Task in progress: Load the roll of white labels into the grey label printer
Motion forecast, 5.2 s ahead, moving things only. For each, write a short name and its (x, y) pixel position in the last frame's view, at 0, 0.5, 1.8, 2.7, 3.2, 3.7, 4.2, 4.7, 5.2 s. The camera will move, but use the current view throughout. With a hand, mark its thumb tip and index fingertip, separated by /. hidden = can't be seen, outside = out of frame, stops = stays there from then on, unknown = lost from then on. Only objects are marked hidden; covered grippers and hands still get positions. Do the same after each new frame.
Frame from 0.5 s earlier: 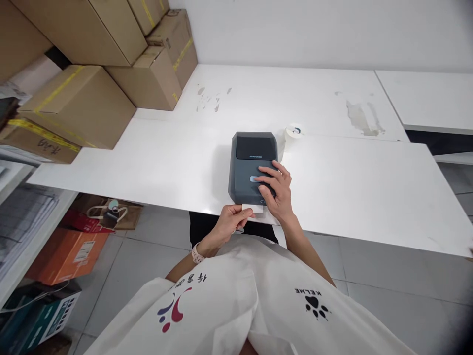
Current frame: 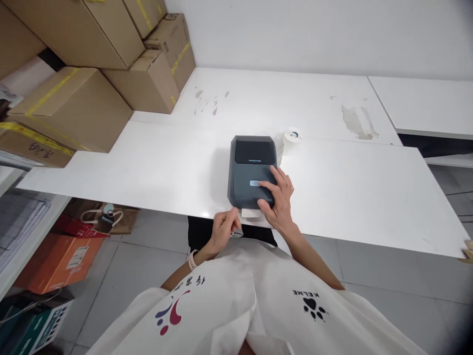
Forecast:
grey label printer: (253, 172) (253, 161) (249, 154) (249, 154) (249, 154) (249, 154) (249, 154) (249, 154) (250, 160)
large roll of white labels: (291, 140) (291, 140) (291, 140) (322, 133) (252, 163) stops
small roll of white labels: (250, 170) (250, 170) (308, 162) (301, 159) stops
left hand: (236, 206)/(240, 229) (235, 170)/(228, 158) (234, 174)/(232, 151) (233, 174)/(232, 153) (235, 172)/(232, 152) (233, 174)/(233, 153) (233, 173)/(232, 153) (249, 192)/(229, 170) (252, 204)/(232, 179)
right hand: (258, 197)/(258, 182) (291, 115)/(307, 67) (304, 169)/(305, 158) (309, 118)/(295, 119) (244, 176)/(237, 158) (243, 179)/(240, 162) (243, 204)/(235, 183) (293, 102)/(284, 93) (271, 86)/(261, 87)

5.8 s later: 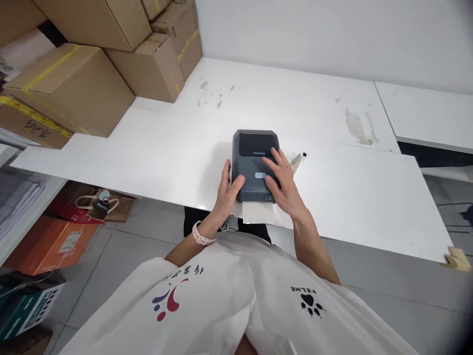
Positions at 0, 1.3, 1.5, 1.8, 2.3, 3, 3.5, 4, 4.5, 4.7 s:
grey label printer: (256, 166) (257, 166) (257, 166) (257, 166) (257, 166) (257, 166) (256, 167) (257, 166) (258, 150) (258, 148)
left hand: (240, 175)/(229, 159) (242, 176)/(234, 153) (234, 192)/(230, 184) (252, 206)/(238, 219) (252, 207)/(237, 222) (253, 202)/(252, 171) (237, 192)/(230, 172) (231, 193)/(228, 172) (238, 162)/(233, 149) (237, 166)/(235, 156)
right hand: (267, 177)/(259, 156) (263, 165)/(260, 145) (264, 173)/(267, 152) (263, 176)/(263, 161) (260, 175)/(267, 155) (277, 190)/(286, 167) (272, 192)/(284, 170) (273, 193)/(284, 170) (308, 94)/(330, 53) (301, 70)/(332, 24)

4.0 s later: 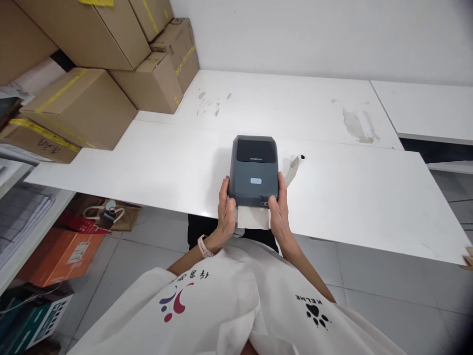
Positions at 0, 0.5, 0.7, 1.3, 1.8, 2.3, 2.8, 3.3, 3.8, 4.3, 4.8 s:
grey label printer: (253, 171) (253, 155) (253, 154) (249, 153) stops
large roll of white labels: hidden (253, 164) (253, 164) (251, 164) (310, 133) (290, 145) (284, 144) stops
small roll of white labels: (300, 160) (300, 160) (300, 160) (300, 160) (300, 160) (300, 160) (294, 164) (248, 165) (251, 169) stops
left hand: (230, 199)/(226, 178) (235, 167)/(231, 155) (236, 172)/(233, 162) (234, 173)/(235, 162) (234, 172)/(234, 162) (235, 172)/(234, 162) (235, 172)/(234, 161) (235, 172)/(234, 162) (237, 171)/(234, 162) (242, 168)/(233, 160) (252, 192)/(230, 168)
right hand: (270, 197)/(281, 174) (295, 101)/(314, 61) (288, 78)/(314, 35) (247, 175)/(240, 151) (303, 145)/(303, 118) (289, 148)/(293, 133) (298, 170)/(292, 163) (249, 169)/(244, 165) (252, 185)/(245, 181) (250, 191)/(244, 188) (277, 149)/(276, 135)

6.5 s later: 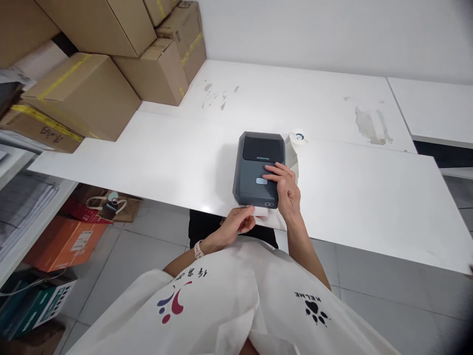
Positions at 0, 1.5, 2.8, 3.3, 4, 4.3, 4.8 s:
grey label printer: (260, 170) (260, 152) (258, 147) stops
large roll of white labels: (297, 141) (297, 141) (297, 141) (300, 142) (260, 162) stops
small roll of white labels: (257, 167) (257, 167) (323, 179) (318, 183) stops
left hand: (256, 205)/(251, 227) (250, 164)/(241, 146) unknown
right hand: (280, 180)/(263, 179) (318, 66)/(329, 35) (321, 185)/(321, 175) (294, 151)/(294, 133) (263, 175)/(258, 159) (252, 174)/(252, 159) (245, 187)/(241, 177)

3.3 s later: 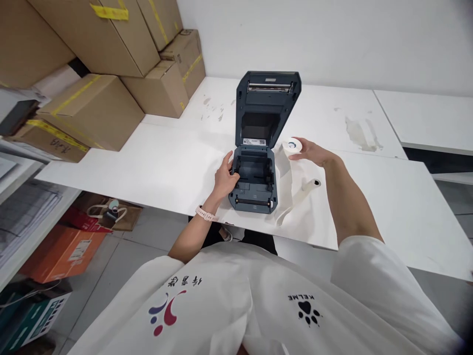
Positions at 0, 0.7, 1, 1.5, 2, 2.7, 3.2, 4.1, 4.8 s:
grey label printer: (254, 161) (254, 161) (254, 161) (254, 161) (250, 157) (254, 176) stops
large roll of white labels: (291, 150) (252, 169) stops
right hand: (287, 159)/(287, 141) (256, 181)/(252, 167) (247, 180)/(248, 167) (239, 193)/(236, 183) (297, 77)/(278, 80) (266, 183)/(283, 160) (262, 188)/(271, 168) (256, 184)/(279, 161) (271, 177)/(279, 162)

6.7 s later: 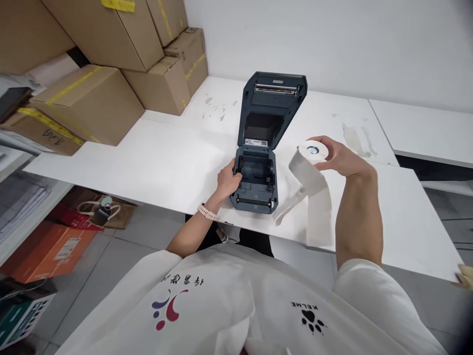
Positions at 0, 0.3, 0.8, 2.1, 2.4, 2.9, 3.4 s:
large roll of white labels: (310, 159) (302, 158) stops
small roll of white labels: (302, 192) (304, 190) (307, 188) (252, 173) stops
left hand: (239, 176)/(241, 159) (237, 176)/(241, 158) (237, 176)/(241, 158) (241, 175)/(239, 157) (243, 174)/(238, 157) (246, 173)/(239, 156) (252, 206)/(230, 178)
right hand: (308, 167)/(304, 144) (297, 162)/(302, 147) (303, 193)/(303, 186) (243, 217)/(244, 194) (246, 211)/(243, 196) (244, 215)/(242, 194) (348, 93)/(338, 80)

